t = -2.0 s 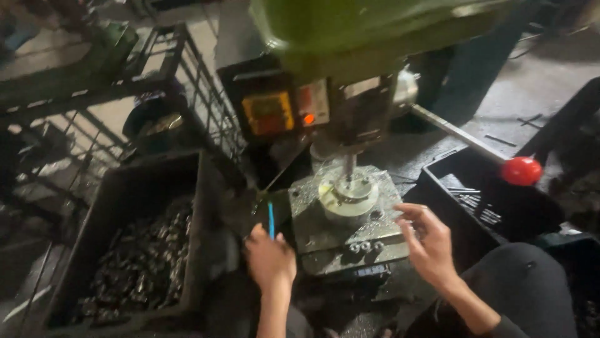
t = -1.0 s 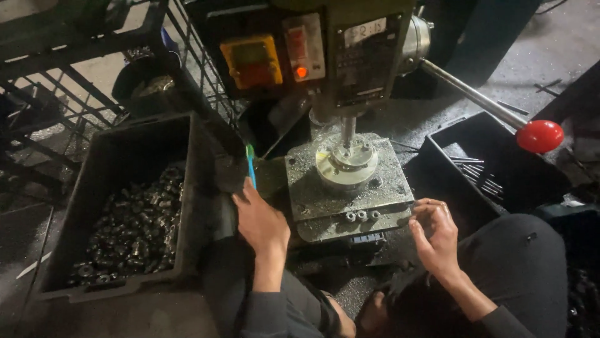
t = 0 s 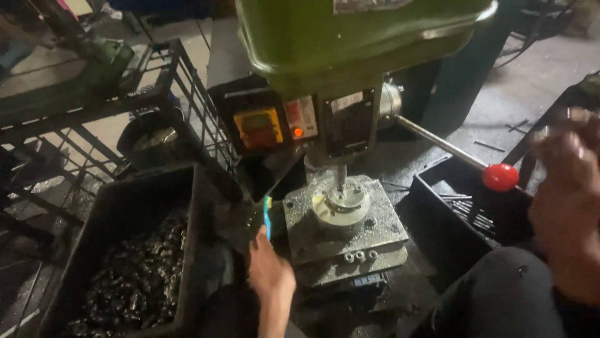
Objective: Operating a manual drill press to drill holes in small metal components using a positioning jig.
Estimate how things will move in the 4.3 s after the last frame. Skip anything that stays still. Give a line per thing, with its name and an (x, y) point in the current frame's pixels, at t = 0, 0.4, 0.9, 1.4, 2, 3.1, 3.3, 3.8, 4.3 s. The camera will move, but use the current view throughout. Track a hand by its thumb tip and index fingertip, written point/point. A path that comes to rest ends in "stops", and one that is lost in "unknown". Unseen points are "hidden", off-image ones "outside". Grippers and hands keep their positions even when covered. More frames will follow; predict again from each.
blue toothbrush: (267, 220) (323, 215) (334, 218) (311, 213) (263, 223) stops
drill press feed handle with red knob: (445, 146) (445, 146) (401, 150) (440, 135) (428, 156) (384, 134) stops
left hand: (275, 255)/(264, 228) (320, 236)/(323, 216) (332, 239)/(333, 214) (316, 248)/(310, 214) (264, 252)/(250, 222) (278, 228)/(255, 218) (277, 229)/(256, 218) (280, 231)/(260, 217) (275, 234)/(260, 220)
right hand: (548, 141)/(539, 139) outside (558, 88)/(540, 46) (491, 224)/(505, 185) (488, 232)/(487, 196) (368, 254)/(355, 247) (367, 253)/(356, 247) (369, 254)/(358, 250) (373, 236)/(379, 207)

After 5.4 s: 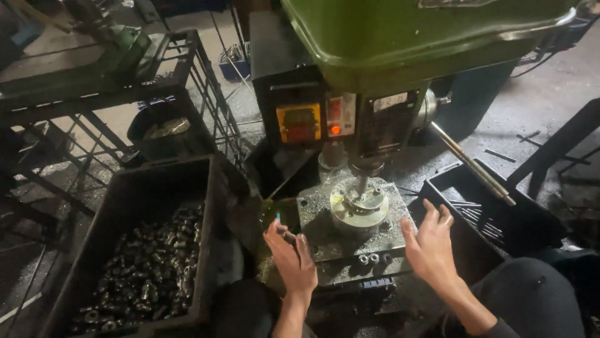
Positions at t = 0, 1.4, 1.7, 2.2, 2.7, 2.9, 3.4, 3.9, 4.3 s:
blue toothbrush: (278, 221) (277, 222) (280, 222) (280, 222) (278, 222) (279, 223) (281, 225) (283, 234) (283, 234)
left hand: (296, 235)/(280, 219) (292, 233)/(278, 220) (287, 232)/(276, 222) (282, 234)/(271, 224) (283, 235)/(271, 221) (278, 236)/(266, 223) (277, 238)/(262, 226) (335, 223)/(348, 193) (357, 216)/(356, 191)
right hand: (402, 218)/(423, 206) (360, 233)/(368, 204) (323, 247)/(325, 203) (340, 255)/(351, 220) (323, 264)/(333, 219) (323, 267)/(308, 216) (317, 248)/(307, 212) (382, 257)/(382, 236) (377, 246)/(391, 219)

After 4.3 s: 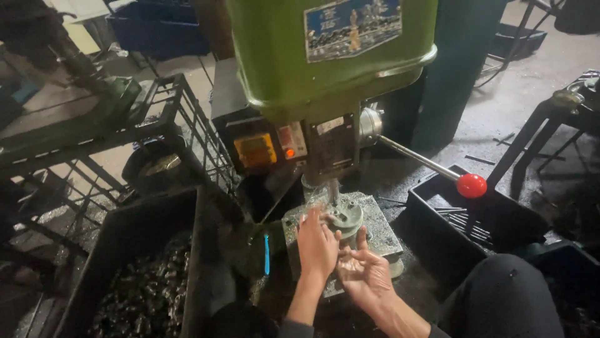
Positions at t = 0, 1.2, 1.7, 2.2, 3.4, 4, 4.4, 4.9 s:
blue toothbrush: (266, 253) (266, 253) (266, 253) (264, 240) hidden hidden hidden hidden
curved metal workpiece: (327, 219) (475, 280) hidden hidden hidden hidden hidden hidden
left hand: (330, 228)/(327, 205) (477, 280)/(464, 256) (344, 258)/(344, 249) (260, 251)/(254, 226) (267, 239)/(259, 224) stops

